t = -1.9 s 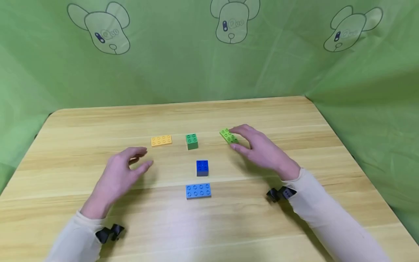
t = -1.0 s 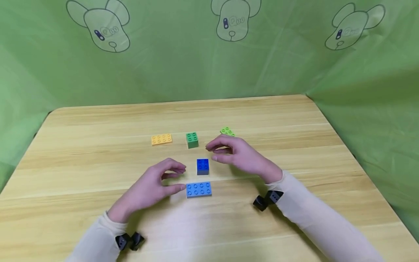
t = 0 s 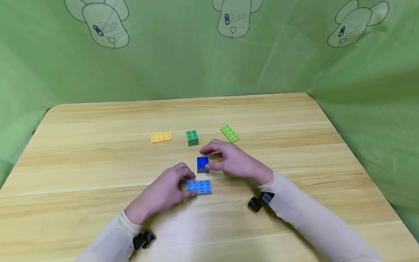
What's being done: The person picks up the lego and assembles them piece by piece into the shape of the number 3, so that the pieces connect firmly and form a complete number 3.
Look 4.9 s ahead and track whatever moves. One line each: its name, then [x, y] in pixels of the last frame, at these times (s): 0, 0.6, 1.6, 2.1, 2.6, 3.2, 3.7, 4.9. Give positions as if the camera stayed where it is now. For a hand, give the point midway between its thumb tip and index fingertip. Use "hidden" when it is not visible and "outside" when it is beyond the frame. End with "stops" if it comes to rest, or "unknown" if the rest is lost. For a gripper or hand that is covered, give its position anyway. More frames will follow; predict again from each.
dark blue square brick: [203, 164] [203, 164] [205, 165] [205, 174] [206, 178] [206, 181] stops
right hand: [214, 159] [211, 161] [213, 163] [214, 172] [213, 178] [214, 181] stops

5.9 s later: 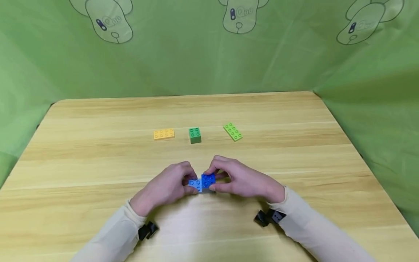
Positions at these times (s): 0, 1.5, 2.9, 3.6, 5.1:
left hand: [208, 186] [192, 147] [174, 130] [173, 136] [171, 135]

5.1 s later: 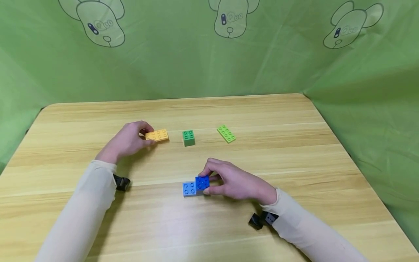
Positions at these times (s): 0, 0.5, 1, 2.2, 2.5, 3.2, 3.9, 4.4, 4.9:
yellow flat lego plate: [157, 135] [157, 135] [161, 137] [166, 141] [167, 143] [174, 148] [179, 152] [183, 160] [187, 165]
left hand: [165, 138] [165, 137] [169, 140] [174, 144] [175, 146] [181, 150] [187, 154] [190, 162] [194, 168]

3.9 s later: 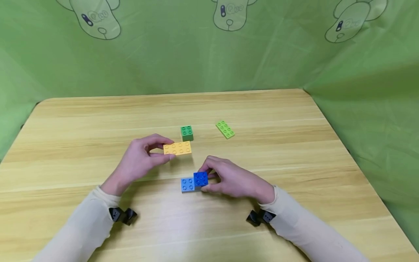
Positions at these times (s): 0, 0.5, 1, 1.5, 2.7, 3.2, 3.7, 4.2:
yellow flat lego plate: [177, 148] [181, 156] [185, 162] [189, 169] [194, 177] stops
left hand: [185, 151] [188, 159] [192, 164] [195, 172] [200, 181] stops

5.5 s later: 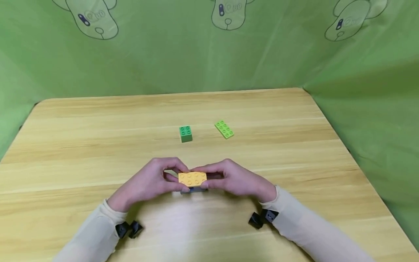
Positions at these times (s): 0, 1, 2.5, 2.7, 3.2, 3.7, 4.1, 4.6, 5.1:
left hand: [200, 182] [188, 149] [190, 132] [190, 131] [196, 130] [197, 132] [196, 132] [195, 134] [195, 138]

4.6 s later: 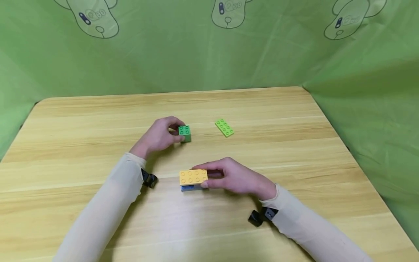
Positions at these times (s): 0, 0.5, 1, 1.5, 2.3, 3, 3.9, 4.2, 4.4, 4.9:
green square brick: [185, 134] [185, 138] [181, 137] [178, 138] [185, 142] [189, 149] [198, 162] [199, 165] [200, 167] [202, 170]
left hand: [196, 132] [195, 137] [192, 137] [189, 138] [196, 142] [200, 150] [209, 164] [211, 167] [212, 169] [213, 173]

